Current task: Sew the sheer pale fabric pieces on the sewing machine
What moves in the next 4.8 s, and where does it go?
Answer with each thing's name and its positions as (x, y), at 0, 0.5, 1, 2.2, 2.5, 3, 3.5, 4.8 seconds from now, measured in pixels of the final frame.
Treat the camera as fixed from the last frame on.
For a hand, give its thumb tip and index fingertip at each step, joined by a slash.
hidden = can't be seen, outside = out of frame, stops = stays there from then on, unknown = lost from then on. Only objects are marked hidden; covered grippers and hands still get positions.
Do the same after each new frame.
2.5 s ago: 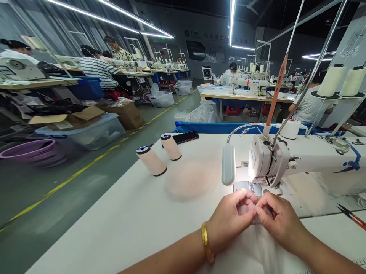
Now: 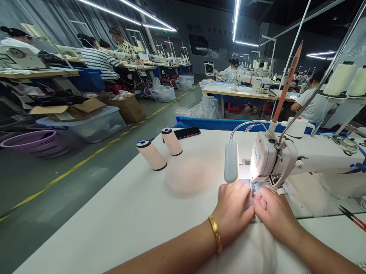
sheer pale fabric piece: (260, 232) (259, 229) (258, 224) (258, 223) (259, 220) (257, 206) (258, 194) (257, 204)
left hand: (249, 204)/(248, 206) (249, 206)/(256, 210) (249, 202)/(255, 206) (249, 206)/(255, 203) (253, 237)/(254, 213) (243, 206)/(250, 212) (248, 202)/(252, 208) (255, 209)/(256, 217)
right hand: (260, 202)/(261, 207) (261, 197)/(260, 202) (265, 198)/(257, 199) (268, 197)/(257, 197) (264, 210)/(258, 205) (266, 204)/(260, 209) (268, 191)/(263, 199) (266, 206)/(268, 217)

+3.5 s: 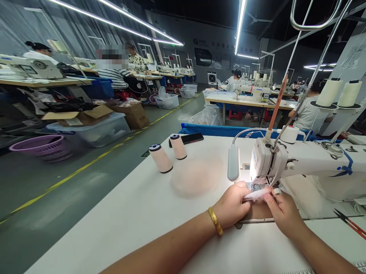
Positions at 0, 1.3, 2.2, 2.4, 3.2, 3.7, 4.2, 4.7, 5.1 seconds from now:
sheer pale fabric piece: (257, 196) (256, 206) (255, 203) (255, 205) (255, 203) (255, 202) (254, 197) (253, 194) (252, 203)
left hand: (247, 204)/(251, 209) (254, 210)/(255, 218) (253, 207)/(254, 215) (250, 216)/(251, 225) (246, 207)/(252, 214) (243, 207)/(249, 213) (246, 198)/(248, 206) (246, 195)/(248, 202) (255, 220)/(242, 212)
right hand: (266, 192)/(261, 200) (264, 208)/(266, 218) (266, 207)/(257, 212) (268, 215)/(261, 225) (268, 209)/(256, 213) (270, 209)/(256, 209) (272, 205)/(256, 199) (270, 201)/(255, 193) (268, 206)/(251, 198)

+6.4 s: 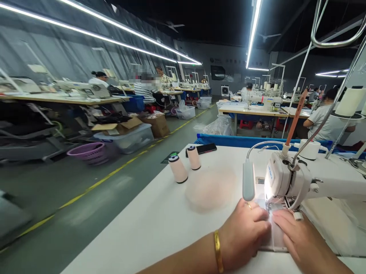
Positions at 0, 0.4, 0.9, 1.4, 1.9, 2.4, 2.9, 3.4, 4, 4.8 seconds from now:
sheer pale fabric piece: (273, 228) (268, 223) (272, 211) (274, 216) (272, 221) (269, 218) (267, 208) (262, 205) (249, 231) (254, 235)
left hand: (263, 230)/(266, 232) (267, 257)/(268, 230) (274, 243)/(268, 225) (269, 226)/(272, 226) (268, 233)/(270, 247) (265, 230)/(268, 243) (263, 217)/(266, 225) (261, 219)/(261, 208) (252, 219)/(253, 220) (238, 216)/(242, 217)
right hand: (288, 230)/(270, 220) (273, 255)/(270, 243) (280, 219)/(277, 228) (278, 224)/(281, 239) (276, 239)/(281, 251) (276, 235)/(275, 242) (279, 221)/(270, 222) (280, 220)/(270, 210) (260, 249)/(249, 234) (275, 250)/(273, 259)

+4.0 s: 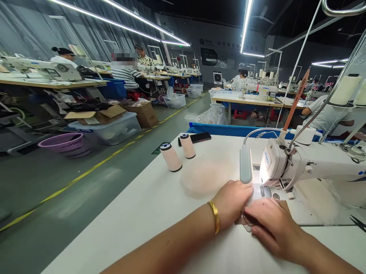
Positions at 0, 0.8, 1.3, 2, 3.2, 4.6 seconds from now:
sheer pale fabric piece: (245, 213) (250, 216) (255, 220) (263, 221) (266, 225) (264, 216)
left hand: (248, 202)/(249, 203) (235, 201)/(238, 202) (254, 211)/(253, 209) (266, 209)/(260, 216) (267, 214)/(266, 214) (258, 206)/(260, 213)
right hand: (255, 227)/(246, 215) (269, 227)/(267, 235) (264, 218)/(276, 226) (266, 208)/(267, 211) (270, 209)/(271, 218) (273, 203)/(264, 205)

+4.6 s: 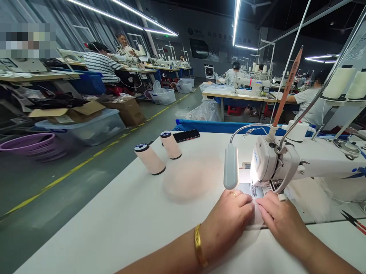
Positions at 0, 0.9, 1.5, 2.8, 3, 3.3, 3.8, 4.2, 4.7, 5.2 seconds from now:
sheer pale fabric piece: (256, 218) (255, 211) (254, 204) (253, 203) (254, 205) (254, 203) (253, 199) (254, 197) (254, 206) (265, 204)
left hand: (249, 209)/(251, 217) (250, 206)/(248, 213) (242, 208)/(247, 214) (250, 209)/(253, 214) (250, 212)/(253, 219) (249, 211)/(253, 216) (250, 203)/(251, 210) (249, 202)/(249, 210) (247, 199)/(243, 202) (255, 219)/(257, 216)
right hand: (265, 205)/(256, 206) (267, 201)/(257, 200) (262, 208)/(257, 213) (264, 209)/(267, 223) (265, 209)/(266, 223) (266, 208)/(264, 221) (264, 203)/(257, 206) (266, 200)/(256, 199) (271, 201)/(265, 205) (280, 200)/(270, 202)

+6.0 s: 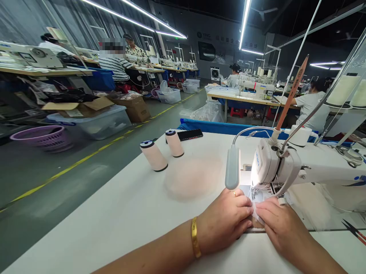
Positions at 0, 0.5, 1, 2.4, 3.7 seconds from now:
sheer pale fabric piece: (257, 205) (256, 205) (253, 198) (249, 190) (184, 182)
left hand: (250, 222)/(255, 218) (253, 221)/(255, 224) (250, 210)/(254, 212) (254, 173)/(251, 167) (171, 158)/(177, 164)
right hand: (267, 214)/(257, 222) (268, 214)/(254, 214) (272, 213)/(255, 207) (270, 209)/(256, 207) (195, 165)/(205, 172)

